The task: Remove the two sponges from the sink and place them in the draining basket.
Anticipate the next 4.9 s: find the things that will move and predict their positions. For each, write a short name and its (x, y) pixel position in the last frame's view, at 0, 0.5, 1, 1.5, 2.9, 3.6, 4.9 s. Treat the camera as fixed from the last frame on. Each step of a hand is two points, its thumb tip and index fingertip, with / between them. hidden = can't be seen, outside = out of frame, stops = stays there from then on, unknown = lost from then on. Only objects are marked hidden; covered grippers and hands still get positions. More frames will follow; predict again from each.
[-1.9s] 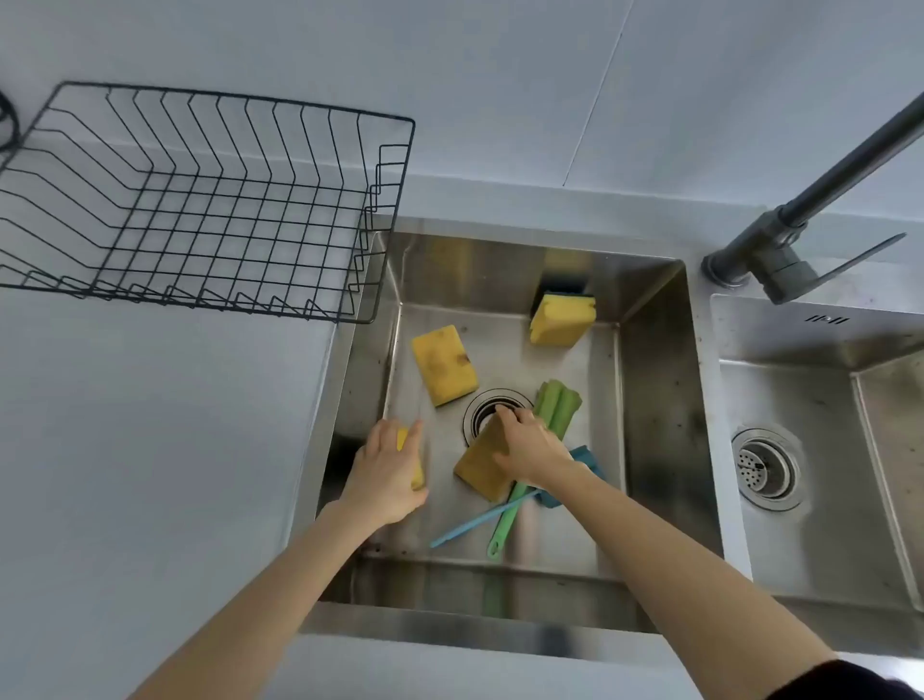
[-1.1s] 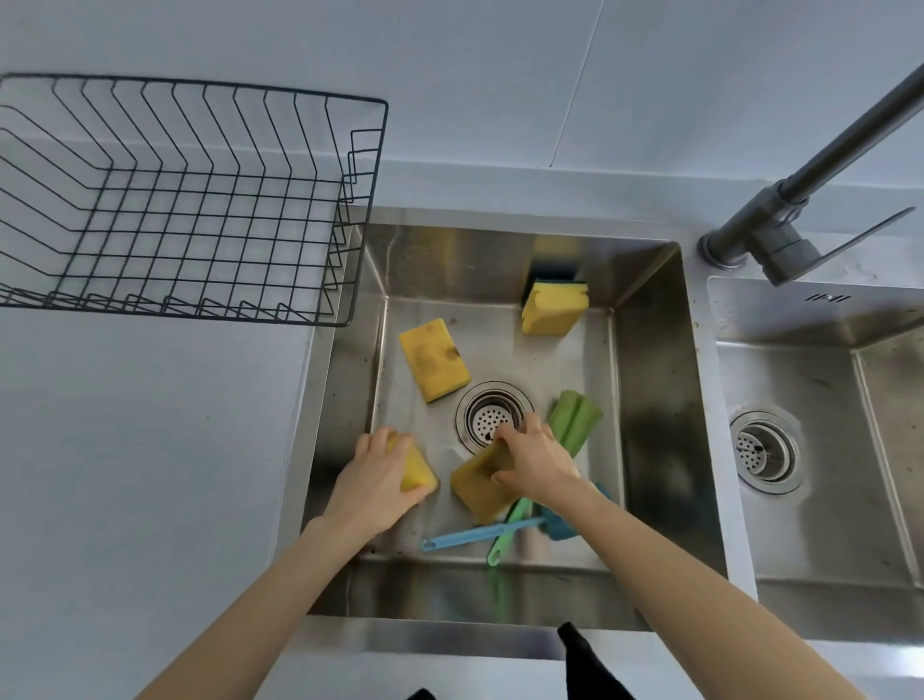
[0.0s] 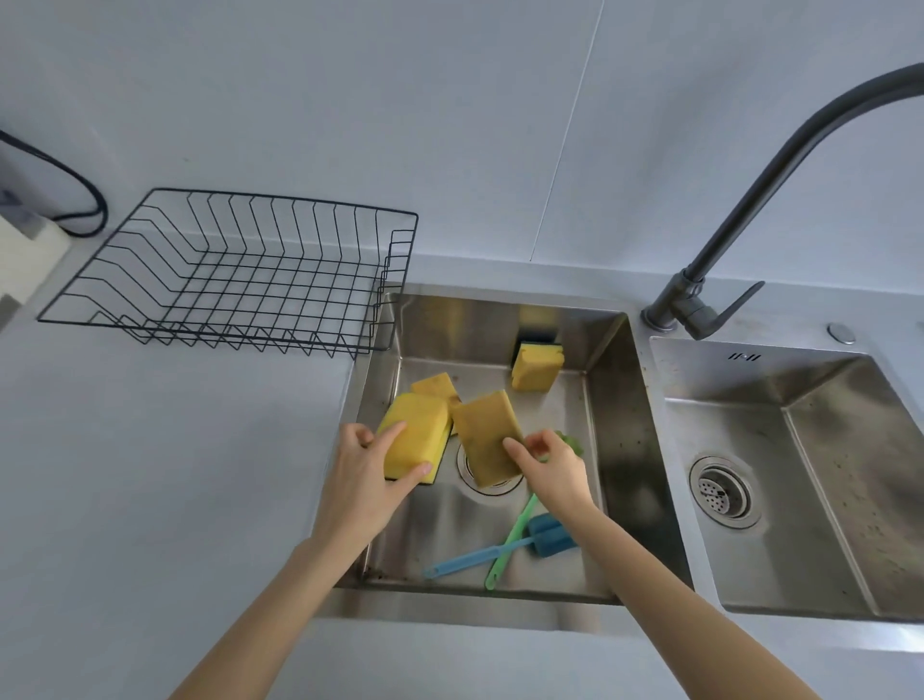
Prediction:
bright yellow sponge: (414, 436) (381, 385) (312, 324) (240, 274) (241, 265) (279, 249) (315, 260)
brownish sponge: (488, 437) (472, 380) (424, 323) (375, 252) (361, 273) (354, 261) (368, 268)
left hand: (426, 460)/(399, 411) (388, 428)/(367, 371) (301, 365)/(286, 310) (244, 308)/(222, 260) (240, 294)/(222, 258) (284, 269)/(267, 235) (323, 288)/(325, 245)
right hand: (505, 436)/(520, 446) (490, 384)/(493, 402) (433, 323)/(440, 344) (376, 247)/(391, 263) (349, 296)/(337, 254) (316, 244)/(320, 230) (338, 289)/(347, 244)

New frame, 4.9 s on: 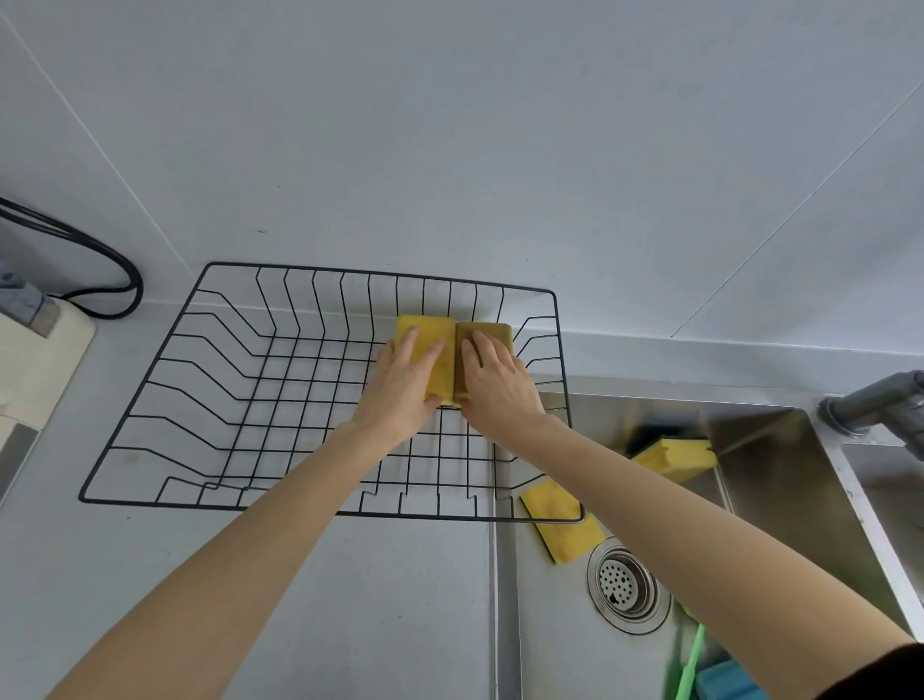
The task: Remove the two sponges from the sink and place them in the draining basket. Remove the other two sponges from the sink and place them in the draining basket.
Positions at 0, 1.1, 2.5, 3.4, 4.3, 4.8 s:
yellow sponge with dark stains: (562, 520) (562, 520) (565, 509) (550, 511) (596, 539) (660, 518)
dull yellow sponge: (676, 459) (676, 459) (680, 462) (674, 456) (699, 504) (748, 518)
left hand: (440, 393)/(438, 334) (650, 461)/(625, 371) (617, 533)/(591, 476) (588, 519)/(546, 471) (634, 537)/(583, 510) (698, 510)/(643, 476)
right hand: (460, 395)/(466, 332) (714, 474)/(710, 392) (691, 479)/(681, 425) (684, 469)/(697, 435) (723, 477)/(717, 474) (786, 487)/(764, 476)

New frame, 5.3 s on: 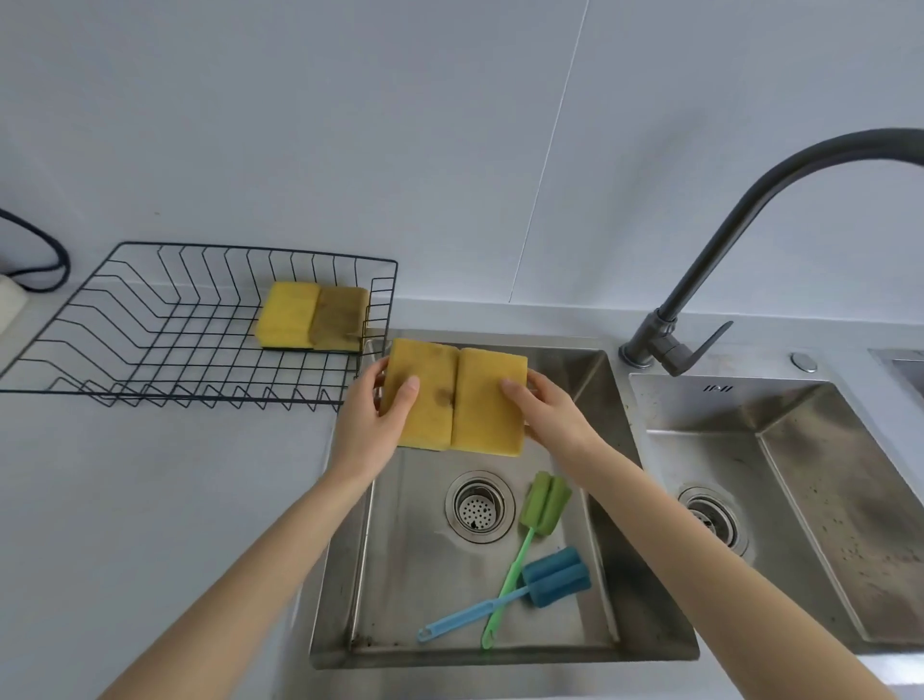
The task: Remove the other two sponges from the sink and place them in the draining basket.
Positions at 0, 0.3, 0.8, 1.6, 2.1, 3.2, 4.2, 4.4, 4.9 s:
yellow sponge with dark stains: (420, 394) (339, 372) (197, 340) (116, 314) (123, 309) (126, 313) (180, 309) stops
dull yellow sponge: (489, 401) (420, 379) (307, 338) (223, 300) (219, 310) (237, 311) stops
left hand: (413, 369)/(393, 346) (331, 351)/(319, 326) (173, 328)/(164, 298) (90, 304)/(88, 291) (97, 301)/(97, 287) (101, 302)/(101, 291) (191, 343)/(179, 279) (197, 337)/(193, 281) (209, 342)/(198, 274)
right hand: (499, 378)/(510, 367) (425, 380)/(447, 348) (301, 329)/(341, 311) (213, 286)/(257, 284) (216, 295)/(247, 286) (217, 338)/(214, 290) (245, 347)/(250, 298) (251, 357)/(260, 307) (237, 338)/(245, 278)

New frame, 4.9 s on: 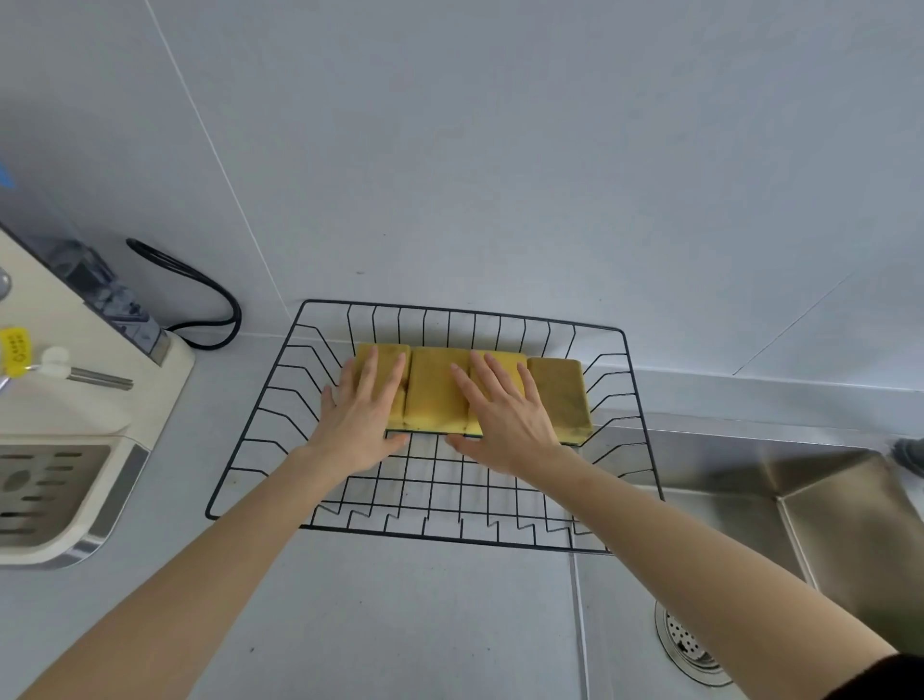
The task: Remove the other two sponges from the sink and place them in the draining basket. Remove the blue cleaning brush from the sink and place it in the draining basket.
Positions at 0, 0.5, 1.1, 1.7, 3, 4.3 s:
left hand: (411, 431)/(398, 346) (507, 445)/(481, 338) (771, 588)/(744, 460) (854, 677)/(813, 572) outside outside/(764, 679)
right hand: (447, 429)/(453, 353) (546, 455)/(566, 369) (783, 593)/(809, 491) (857, 679)/(849, 587) outside outside/(788, 686)

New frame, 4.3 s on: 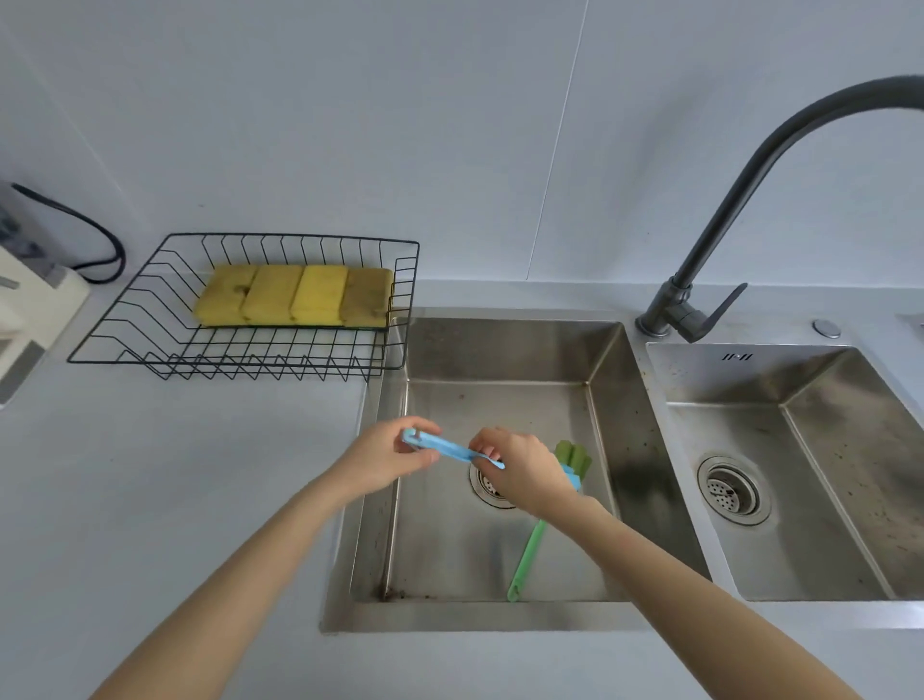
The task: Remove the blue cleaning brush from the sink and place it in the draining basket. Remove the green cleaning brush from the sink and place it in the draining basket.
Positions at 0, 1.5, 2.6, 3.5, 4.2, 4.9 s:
blue cleaning brush: (488, 460) (373, 274) (383, 309) stops
left hand: (436, 450)/(441, 430) (326, 306)/(332, 272) (337, 331)/(336, 304) (459, 347)/(466, 317) (524, 471)/(522, 455) (533, 545)/(521, 542)
right hand: (477, 448)/(472, 444) (444, 236)/(443, 239) (433, 285)/(451, 277) (532, 399)/(552, 355) (583, 474)/(574, 431) (587, 508)/(556, 476)

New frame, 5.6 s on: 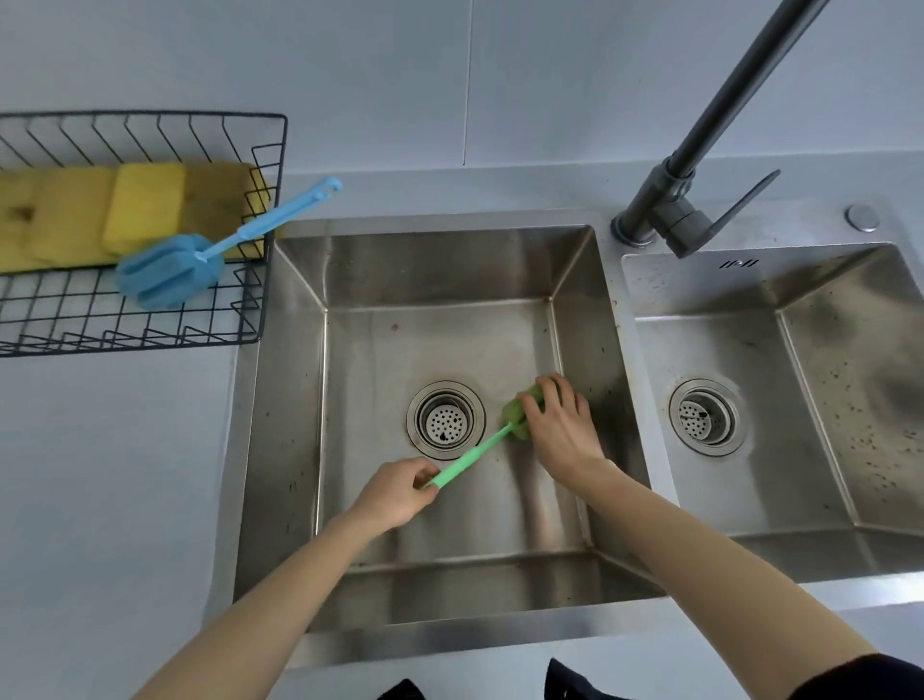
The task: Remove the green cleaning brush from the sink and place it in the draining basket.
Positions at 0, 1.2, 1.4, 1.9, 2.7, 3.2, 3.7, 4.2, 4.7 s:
green cleaning brush: (488, 443) (357, 324) (340, 319) (233, 289) (181, 240) (240, 281) (247, 290) (230, 295) (224, 294)
left hand: (433, 483)/(437, 473) (339, 443)/(338, 371) (304, 460)/(297, 373) (153, 411)/(147, 320) (77, 289)/(80, 221) (132, 314)/(147, 269) (151, 322)/(162, 275) (125, 292)/(152, 272) (119, 295)/(154, 283)
right hand: (539, 422)/(526, 388) (366, 415)/(387, 379) (320, 422)/(343, 388) (165, 260)/(181, 224) (237, 162)/(239, 172) (286, 235)/(305, 241) (281, 256)/(298, 259) (277, 269)/(290, 255) (318, 274)/(298, 244)

